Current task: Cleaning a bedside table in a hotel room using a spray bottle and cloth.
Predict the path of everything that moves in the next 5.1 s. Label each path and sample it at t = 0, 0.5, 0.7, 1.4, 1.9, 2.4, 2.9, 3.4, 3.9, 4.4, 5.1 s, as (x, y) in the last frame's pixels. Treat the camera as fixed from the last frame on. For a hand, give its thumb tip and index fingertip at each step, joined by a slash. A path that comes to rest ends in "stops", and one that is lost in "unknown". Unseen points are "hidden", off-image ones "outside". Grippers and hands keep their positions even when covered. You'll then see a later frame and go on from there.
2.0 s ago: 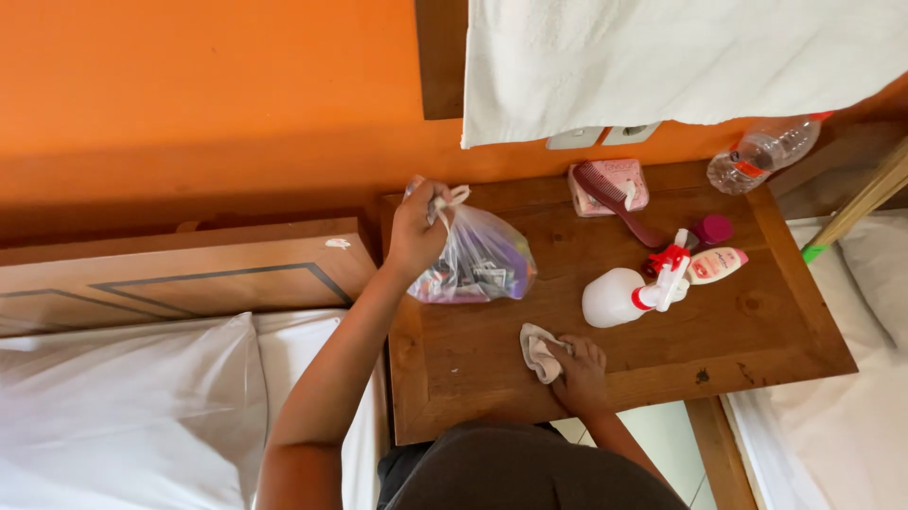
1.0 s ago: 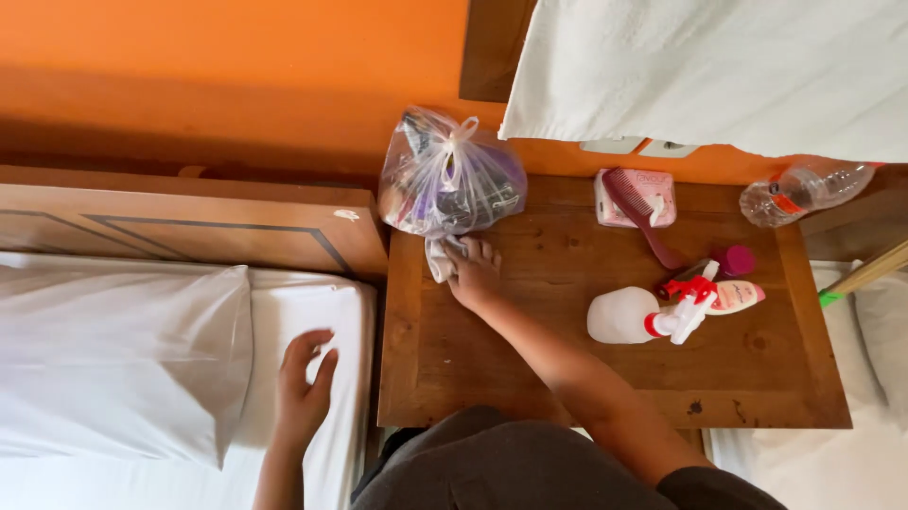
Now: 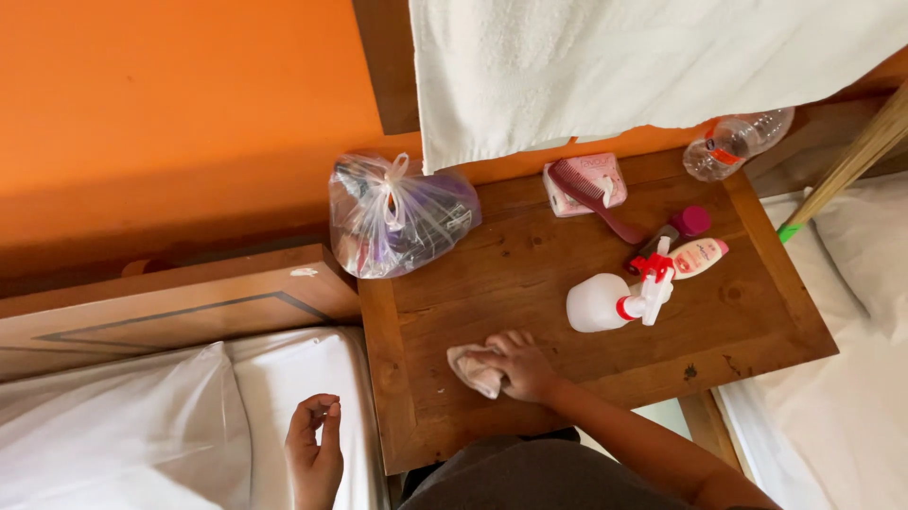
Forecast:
off-white cleaning cloth: (475, 368) (493, 194) (491, 199) (716, 354) (620, 379) (728, 329) (553, 418) (479, 344) (509, 218) (515, 350) (431, 374)
white spray bottle with red trigger: (610, 302) (610, 302) (610, 302) (610, 302) (626, 293) (538, 440) (511, 501) outside (422, 509) (405, 507) outside
left hand: (336, 407)/(336, 401) (332, 427)/(332, 421) (330, 429)/(331, 423) (563, 352)/(559, 312) (661, 314)/(647, 251) (584, 388)/(562, 386) (523, 437)/(511, 437) (452, 491)/(438, 473) (418, 469)/(407, 450) (400, 470)/(389, 449) (375, 486)/(362, 462)
right hand: (485, 382)/(462, 352) (492, 216)/(503, 187) (490, 222)/(502, 195) (699, 372)/(728, 354) (625, 398)/(626, 372) (722, 348)/(734, 327) (574, 422)/(546, 401) (494, 354)/(472, 338) (516, 242)/(510, 220) (530, 358)/(505, 337) (448, 379)/(417, 369)

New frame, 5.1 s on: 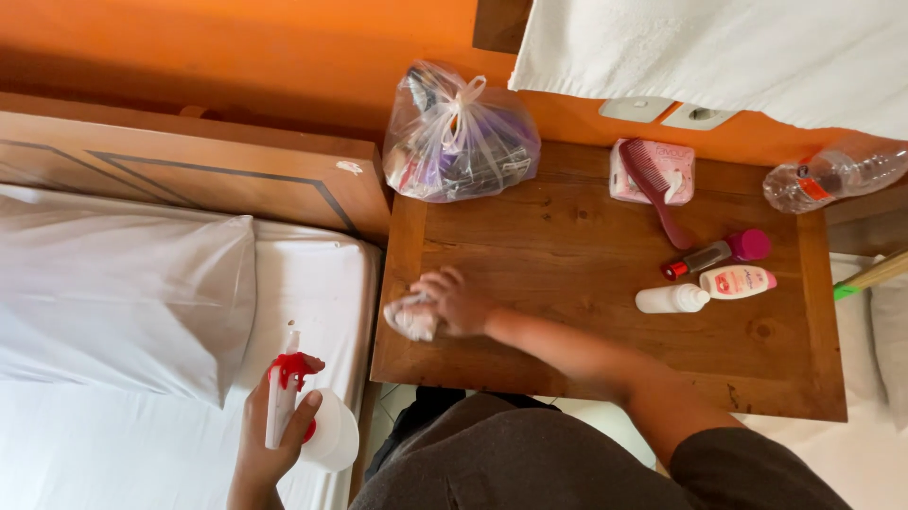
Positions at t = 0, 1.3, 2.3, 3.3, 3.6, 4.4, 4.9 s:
off-white cleaning cloth: (411, 317) (392, 377) (546, 318) (517, 222) (530, 229) (687, 352) (568, 351)
white spray bottle with red trigger: (318, 422) (285, 426) (418, 258) (411, 253) (422, 254) (406, 255) (406, 255)
left hand: (316, 391)/(313, 367) (274, 395)/(269, 367) (438, 250)/(422, 210) (429, 246)/(420, 209) (440, 251)/(435, 210) (408, 312)/(395, 172) (592, 322)/(597, 298)
right hand: (426, 328)/(399, 307) (405, 376)/(378, 366) (548, 337)/(552, 308) (523, 248)/(528, 213) (537, 250)/(540, 218) (654, 368)/(682, 352) (571, 371)/(582, 343)

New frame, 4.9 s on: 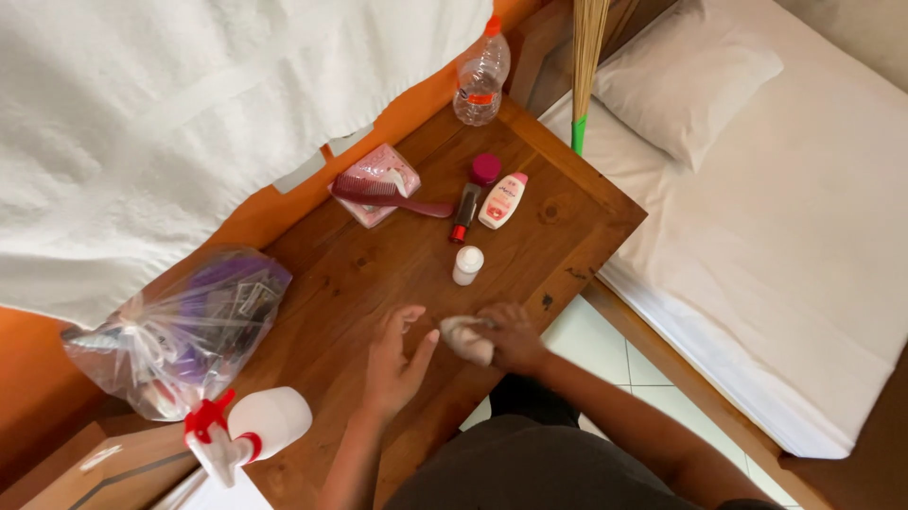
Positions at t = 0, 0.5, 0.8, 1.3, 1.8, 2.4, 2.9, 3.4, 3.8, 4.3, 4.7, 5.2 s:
off-white cleaning cloth: (467, 339) (519, 251) (547, 232) (511, 292) (480, 295) (508, 263) (484, 285) (499, 267) (507, 256) (465, 299) (483, 227) (505, 256)
slim white bottle: (467, 265) (464, 252) (463, 272) (465, 283) (415, 260) (456, 245) (442, 228) (433, 248) (465, 229) (400, 235) (472, 268) (476, 253)
left hand: (432, 332)/(420, 310) (483, 257)/(455, 245) (470, 268)/(446, 261) (439, 294)/(464, 276) (413, 273)/(425, 251) (465, 242)/(459, 224) (424, 240)/(464, 226) (401, 238)/(425, 215) (451, 239)/(462, 218) (389, 244)/(395, 220) (433, 238)/(436, 208) (491, 254)/(449, 227)
right hand: (483, 349)/(469, 324) (537, 273)/(525, 241) (562, 238)/(550, 222) (517, 287)/(505, 263) (474, 272)/(464, 244) (499, 269)/(481, 258) (491, 300)/(474, 261) (488, 272)/(465, 252) (491, 279)/(492, 227) (473, 318)/(458, 277) (485, 252)/(474, 220) (490, 262)/(469, 261)

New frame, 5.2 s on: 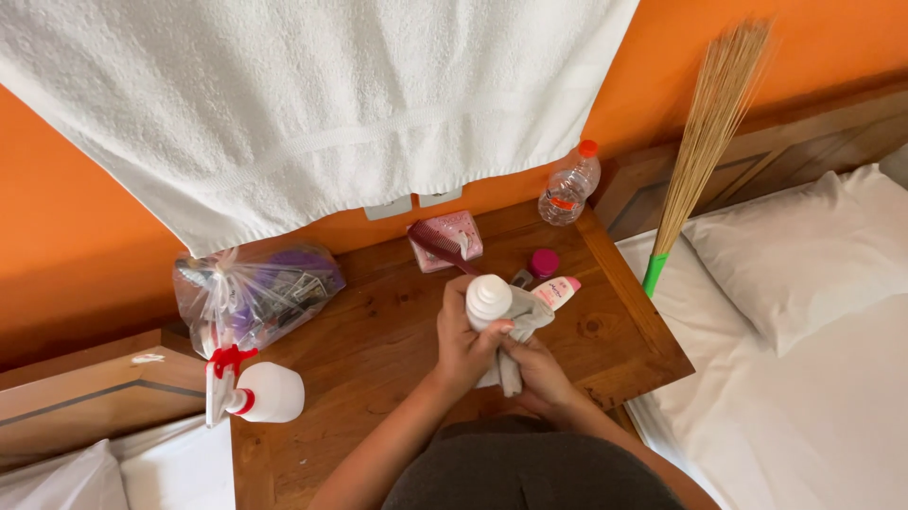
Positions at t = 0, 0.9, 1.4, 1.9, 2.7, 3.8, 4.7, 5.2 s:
off-white cleaning cloth: (519, 329) (491, 304) (463, 305) (496, 328) (471, 348) (607, 338) (589, 332) (563, 316)
slim white bottle: (488, 309) (477, 378) (452, 327) (431, 319) (400, 293) (411, 318) stops
pink tissue pack: (447, 241) (447, 241) (447, 241) (447, 241) (447, 241) (447, 241) (447, 231) (467, 237)
left hand: (500, 314)/(476, 280) (475, 322)/(502, 356) (436, 307)/(460, 295) (414, 291)/(435, 290) (382, 281)/(392, 268) (425, 252)/(420, 266) (426, 225)/(412, 219) (448, 244)/(425, 216)
right hand: (504, 328)/(487, 321) (490, 318)/(497, 308) (470, 338)/(476, 293) (500, 349)/(486, 310) (474, 348)/(466, 324) (618, 330)/(607, 323) (598, 328)/(596, 316) (568, 318)/(570, 299)

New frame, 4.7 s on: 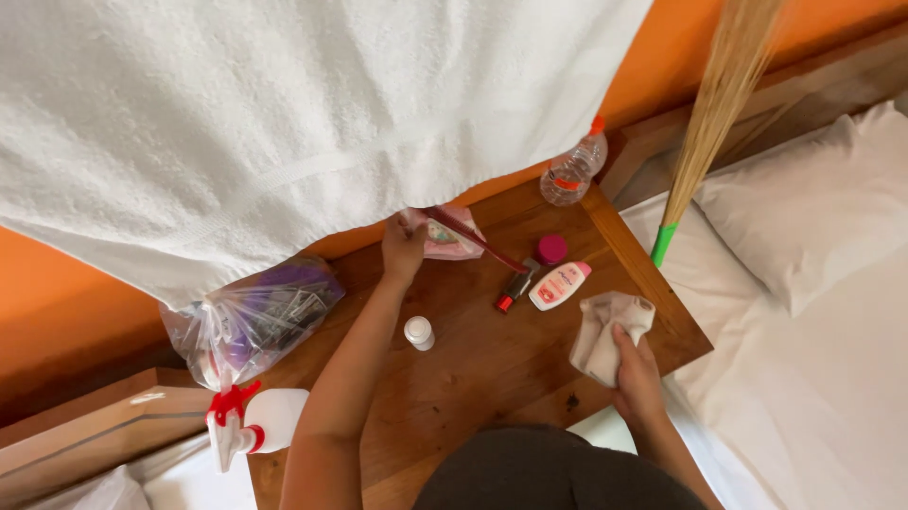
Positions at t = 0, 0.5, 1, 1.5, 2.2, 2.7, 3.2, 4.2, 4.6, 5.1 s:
off-white cleaning cloth: (607, 333) (580, 322) (560, 331) (606, 326) (527, 393) (579, 341) (540, 380) (622, 351) (632, 353) (625, 347)
pink tissue pack: (447, 234) (477, 270) (536, 343) (555, 387) (503, 328) (526, 356) (502, 341) (392, 265) stops
left hand: (423, 224)/(407, 218) (451, 262)/(424, 233) (507, 324)/(509, 294) (536, 345)/(549, 318) (481, 339)/(507, 306) (477, 323)/(518, 301) (458, 299)/(508, 283) (368, 256)/(360, 249) (413, 294)/(394, 250) (395, 282)/(403, 260)
right hand: (618, 329)/(613, 314) (587, 326)/(587, 303) (554, 363)/(553, 325) (589, 359)/(572, 333) (513, 408)/(516, 368) (561, 352)/(564, 310) (524, 386)/(534, 347) (618, 344)/(614, 328) (628, 346)/(623, 336) (620, 340)/(617, 329)

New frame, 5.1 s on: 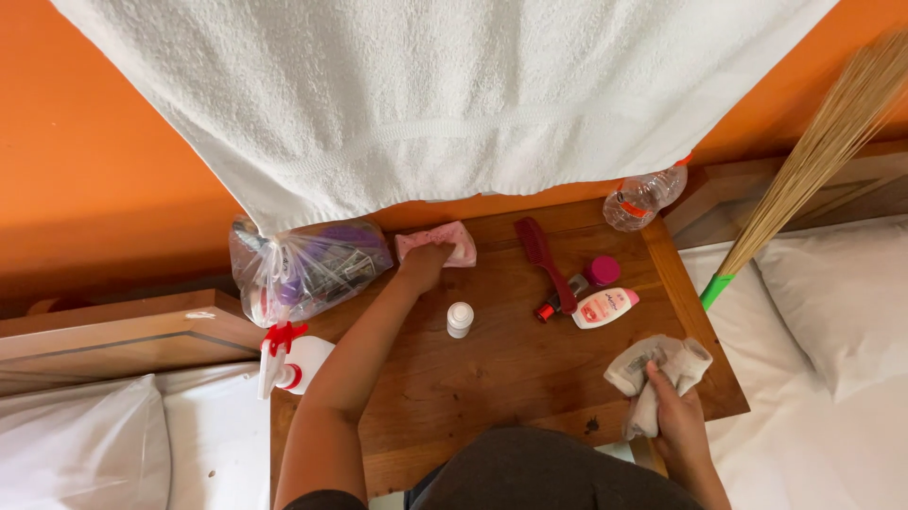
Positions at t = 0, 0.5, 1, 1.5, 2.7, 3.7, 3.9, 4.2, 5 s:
off-white cleaning cloth: (655, 374) (646, 376) (646, 378) (638, 374) (614, 365) (621, 380) (617, 379) (633, 389) (712, 418)
slim white bottle: (460, 319) (460, 319) (460, 319) (460, 319) (460, 319) (400, 281) (401, 284) (407, 279) (407, 279)
dark red comb: (543, 261) (543, 261) (543, 261) (555, 267) (439, 233) (430, 225) stops
small dark bottle with red cap: (562, 296) (562, 296) (562, 296) (562, 296) (562, 296) (562, 296) (562, 296) (562, 296) (577, 269)
left hand: (439, 261)/(451, 242) (428, 268)/(438, 241) (430, 254)/(438, 231) (529, 267)/(543, 249) (443, 245)/(431, 219) (422, 289)/(395, 271) (420, 297)/(388, 275) (438, 329)/(404, 309) (567, 278)/(554, 277)
right hand: (653, 366)/(651, 355) (645, 367)/(643, 356) (643, 371)/(640, 361) (638, 366)/(637, 354) (613, 360)/(610, 348) (617, 373)/(614, 363) (614, 373)/(612, 363) (634, 380)/(631, 372) (718, 416)/(728, 402)

